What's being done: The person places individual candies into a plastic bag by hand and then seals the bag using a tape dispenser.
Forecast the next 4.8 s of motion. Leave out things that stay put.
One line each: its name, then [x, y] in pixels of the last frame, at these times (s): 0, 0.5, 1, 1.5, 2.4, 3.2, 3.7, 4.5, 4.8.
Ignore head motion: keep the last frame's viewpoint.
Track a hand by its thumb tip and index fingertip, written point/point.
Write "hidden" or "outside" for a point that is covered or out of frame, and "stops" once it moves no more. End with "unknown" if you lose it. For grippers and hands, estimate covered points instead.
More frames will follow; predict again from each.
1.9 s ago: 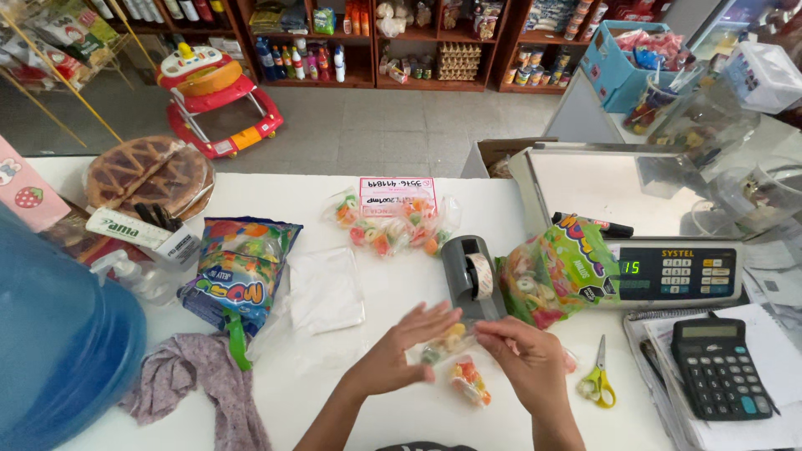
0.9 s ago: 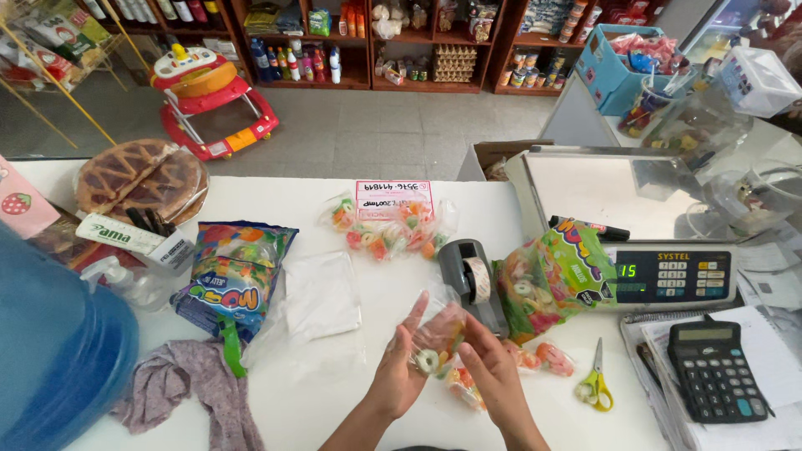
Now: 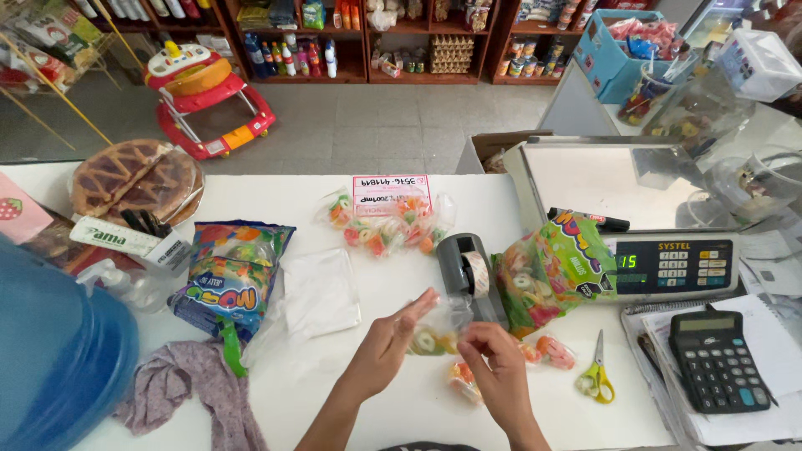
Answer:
small clear bag of yellow and green candies: [436, 336] [426, 342] [447, 344] [451, 324] [421, 337] [449, 334] [441, 346] [437, 358] [446, 357]
left hand: [413, 315]/[434, 293] [357, 299]/[397, 277] [378, 310]/[421, 296] [443, 318]/[455, 306] [399, 309]/[415, 289] [378, 322]/[378, 311] [454, 356]/[437, 326] [431, 348]/[434, 311] [438, 365]/[443, 319]
right hand: [463, 344]/[461, 344] [467, 345]/[462, 348] [503, 347]/[492, 348] [498, 332]/[496, 327] [448, 353]/[446, 321] [463, 335]/[462, 348] [457, 352]/[450, 361] [449, 360]/[446, 347] [462, 360]/[457, 351]

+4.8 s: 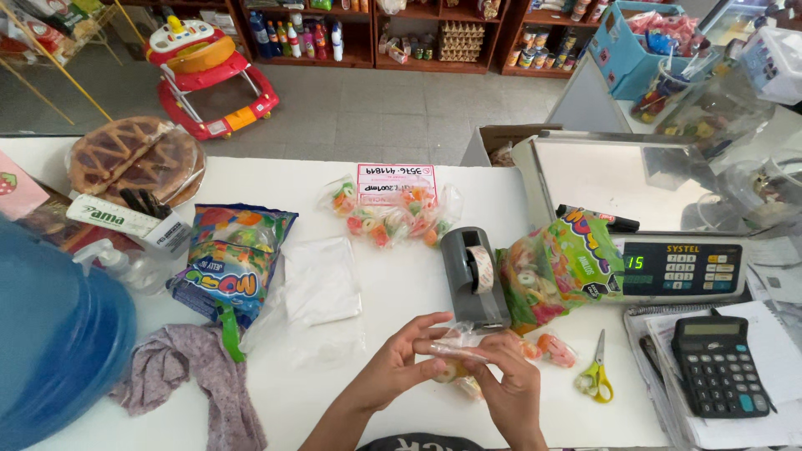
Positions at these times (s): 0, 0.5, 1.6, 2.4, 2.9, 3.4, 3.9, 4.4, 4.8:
left hand: [444, 364]/[450, 317] [458, 349]/[464, 341] [442, 348]/[456, 339] [447, 333]/[436, 340] [472, 330]/[480, 303] [475, 333]/[488, 299] [475, 333]/[492, 306] [471, 342]/[499, 326] [470, 343]/[497, 327]
right hand: [467, 359]/[463, 350] [477, 355]/[469, 349] [468, 355]/[468, 342] [486, 348]/[492, 318] [510, 345]/[510, 342] [492, 318]/[490, 312] [501, 330]/[501, 350] [498, 341]/[494, 348] [498, 339]/[499, 345]

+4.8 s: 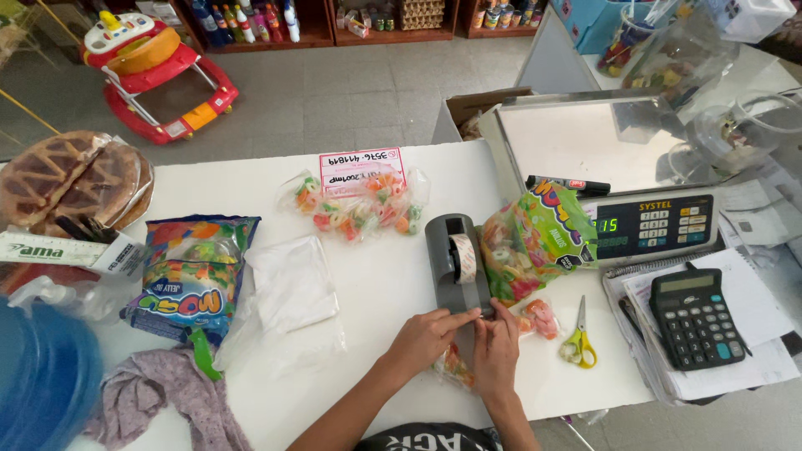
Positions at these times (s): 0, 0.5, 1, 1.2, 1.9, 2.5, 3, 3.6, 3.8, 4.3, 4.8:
small clear bag of yellow and green candies: hidden hidden [444, 363] [446, 365] [443, 350] [435, 355] [399, 352] stops
small clear bag of red and orange candies: [381, 210] [381, 210] [381, 210] [381, 210] [381, 210] [381, 210] [381, 210] [396, 284] [429, 323] [435, 314] [451, 343]
left hand: [453, 329]/[478, 310] [450, 328]/[476, 309] [458, 327]/[479, 312] [461, 329]/[474, 303] [443, 312]/[459, 310] [443, 362]/[447, 335] [407, 314]/[407, 297] [398, 263]/[411, 259] [417, 311]/[431, 318] [416, 308]/[430, 302] [421, 321]/[436, 317]
right hand: [480, 322]/[482, 327] [480, 322]/[479, 331] [486, 342]/[482, 346] [492, 351]/[482, 340] [434, 355]/[456, 306] [456, 342]/[460, 317] [452, 346]/[458, 324] [435, 347]/[442, 324] [438, 336]/[432, 304] [448, 335]/[442, 311] [467, 337]/[461, 334]

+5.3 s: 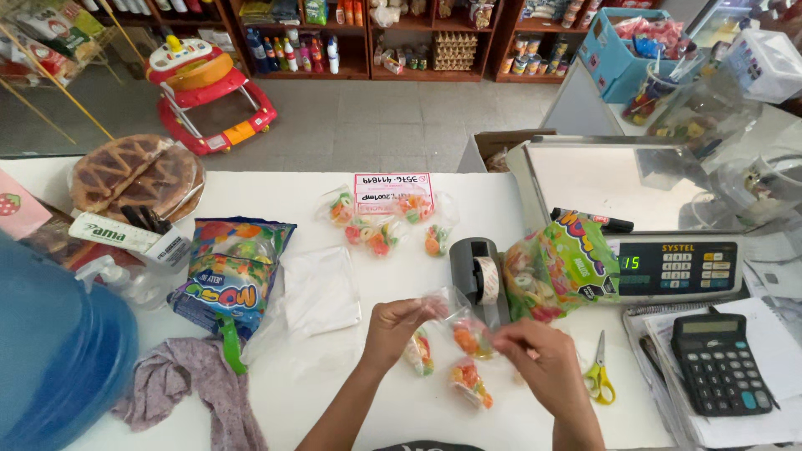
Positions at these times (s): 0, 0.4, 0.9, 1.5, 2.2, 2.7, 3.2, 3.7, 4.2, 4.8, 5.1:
small clear bag of red and orange candies: [467, 330] [457, 355] [443, 326] [446, 352] [465, 340] [450, 350] [444, 344] [445, 360] [450, 357] [438, 344] [429, 352]
left hand: [428, 311]/[435, 312] [418, 355]/[457, 292] [415, 308]/[440, 292] [401, 298]/[407, 287] [421, 336]/[424, 323] [452, 359]/[439, 302] [448, 346]/[417, 295] [439, 367]/[435, 338] [453, 366]/[451, 327] [431, 329]/[413, 326] [424, 333]/[418, 332]
right hand: [495, 343]/[493, 343] [498, 320]/[493, 329] [510, 328]/[505, 329] [464, 344]/[449, 362] [481, 333]/[463, 338] [458, 353]/[445, 361] [453, 362]/[450, 335] [444, 366]/[444, 357] [471, 351]/[465, 355] [465, 345]/[454, 339] [452, 359]/[444, 347]

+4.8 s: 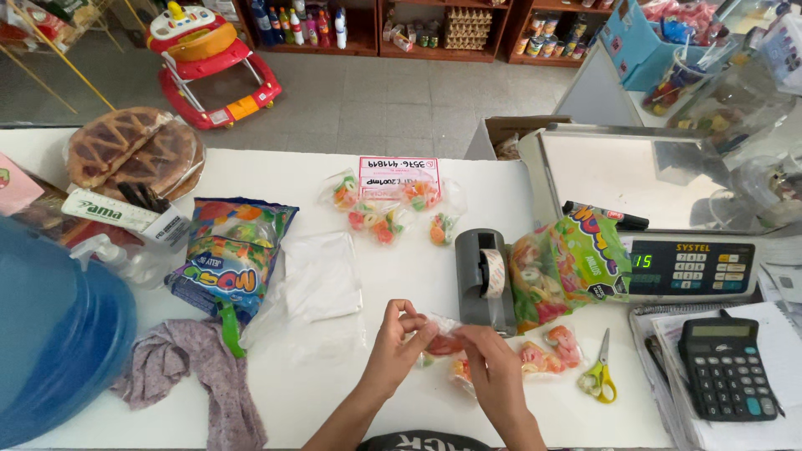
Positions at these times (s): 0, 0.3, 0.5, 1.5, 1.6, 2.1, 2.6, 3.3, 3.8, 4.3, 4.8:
small clear bag of red and orange candies: [440, 340] [430, 346] [436, 339] [463, 342] [464, 342] [458, 356] [466, 362] [465, 365] [466, 363] [471, 366] [475, 360]
left hand: [433, 323]/[414, 318] [426, 327]/[419, 325] [438, 349]/[444, 313] [453, 342]/[450, 348] [452, 334]/[439, 340] [456, 337]/[459, 303] [484, 350]/[497, 302] [480, 346]/[501, 325] [480, 344]/[503, 321] [487, 341]/[495, 309] [483, 342]/[491, 320]
right hand: [467, 341]/[456, 334] [453, 354]/[445, 341] [467, 342]/[460, 333] [483, 352]/[501, 354] [483, 353]/[503, 354] [513, 338]/[521, 319] [507, 320]/[498, 317] [496, 336]/[488, 346] [501, 360]/[500, 349] [487, 372]/[516, 323] [465, 366]/[510, 328]

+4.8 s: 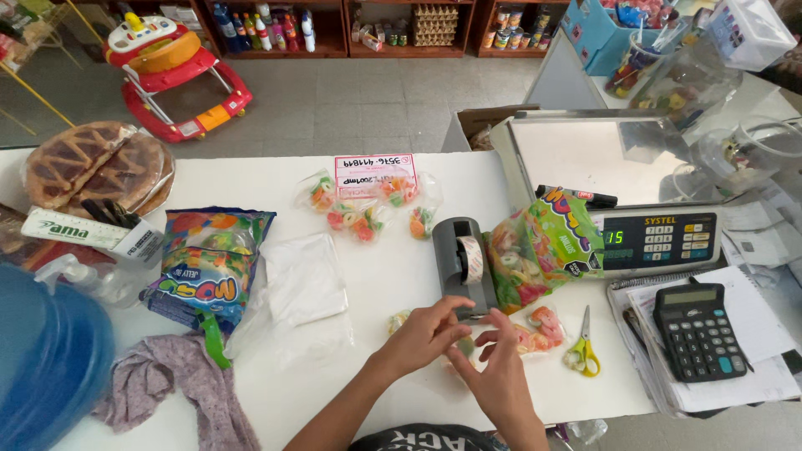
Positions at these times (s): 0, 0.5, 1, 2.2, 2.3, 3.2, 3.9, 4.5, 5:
small clear bag of red and orange candies: [460, 346] [454, 350] [409, 310] hidden hidden [402, 303] stops
small clear bag of green and orange candies: [421, 222] [421, 222] [421, 222] [449, 294] [461, 286] [451, 322] [439, 321] [428, 317] [478, 344]
left hand: [466, 328]/[473, 306] [471, 374]/[464, 334] [417, 325]/[419, 308] [436, 279]/[411, 241] [442, 301]/[407, 241] [427, 284]/[468, 280] [409, 299]/[412, 301] [393, 283]/[396, 286] [440, 406]/[437, 288]
right hand: [451, 353]/[491, 312] [474, 342]/[477, 323] [464, 343]/[479, 318] [477, 304]/[472, 281] [478, 306]/[483, 284] [451, 359]/[449, 357] [491, 323]/[493, 323] [470, 324]/[464, 322] [514, 312]/[506, 310]

